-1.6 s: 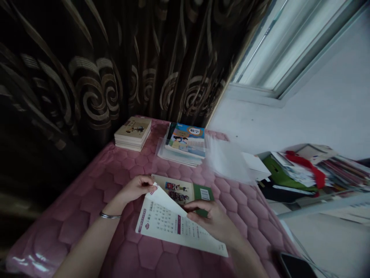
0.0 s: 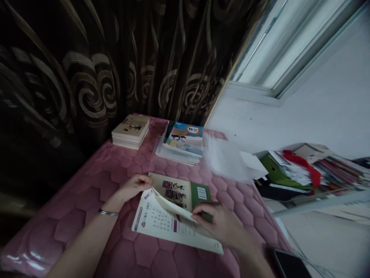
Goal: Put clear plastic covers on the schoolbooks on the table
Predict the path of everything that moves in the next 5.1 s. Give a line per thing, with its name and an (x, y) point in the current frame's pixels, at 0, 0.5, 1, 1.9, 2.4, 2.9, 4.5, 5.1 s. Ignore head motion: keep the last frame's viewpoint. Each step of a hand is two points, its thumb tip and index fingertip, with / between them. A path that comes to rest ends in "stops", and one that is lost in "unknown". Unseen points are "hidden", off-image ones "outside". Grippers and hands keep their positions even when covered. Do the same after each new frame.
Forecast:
clear plastic book cover: (179, 151) (179, 151) (179, 151) (179, 151) (179, 151) (181, 150) (180, 167) (180, 164)
left hand: (154, 187)/(145, 190) (153, 189)/(144, 189) (156, 189)/(156, 182) (153, 177)/(152, 180) (151, 152)/(150, 153) (158, 153)/(157, 153) (160, 174)/(158, 162) (163, 169)/(156, 160)
right hand: (193, 214)/(191, 218) (159, 200)/(154, 194) (162, 176)/(158, 175) (155, 189)/(156, 173) (155, 190)/(157, 177) (155, 191)/(155, 177) (153, 192)/(152, 182) (217, 174)/(219, 171)

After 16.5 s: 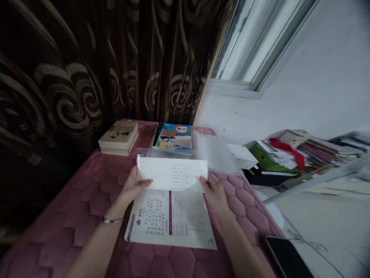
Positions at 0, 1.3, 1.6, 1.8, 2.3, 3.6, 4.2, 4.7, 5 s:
right hand: (200, 177)/(200, 186) (197, 179)/(196, 178) unknown

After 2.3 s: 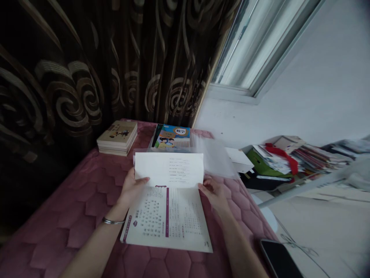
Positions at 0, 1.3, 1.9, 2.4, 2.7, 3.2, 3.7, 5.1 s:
left hand: (151, 177)/(142, 168) (150, 176)/(144, 170) (150, 176)/(144, 170) (150, 178)/(144, 170) (150, 178)/(144, 170) (149, 178)/(144, 170) (149, 177)/(144, 169) (169, 248)/(175, 232)
right hand: (199, 183)/(204, 186) (200, 180)/(199, 184) (200, 180)/(200, 182) (200, 180)/(199, 183) (200, 180)/(199, 183) (199, 180)/(199, 183) (207, 179)/(215, 171) (179, 157)/(180, 154)

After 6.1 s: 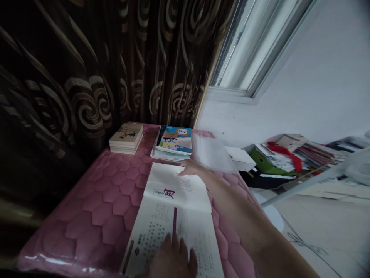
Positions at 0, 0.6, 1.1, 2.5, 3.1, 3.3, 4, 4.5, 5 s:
left hand: (185, 248)/(193, 231) (172, 198)/(174, 185) (176, 193)/(174, 183) (175, 183)/(172, 175) (172, 178)/(163, 166) (170, 178)/(164, 167) (166, 175)/(160, 164) (162, 176)/(156, 166) (155, 185)/(158, 179)
right hand: (181, 176)/(181, 172) (180, 179)/(180, 170) (181, 177)/(176, 170) (189, 189)/(188, 181) (187, 188)/(188, 180) (171, 180)/(176, 173) (189, 181)/(197, 174) stops

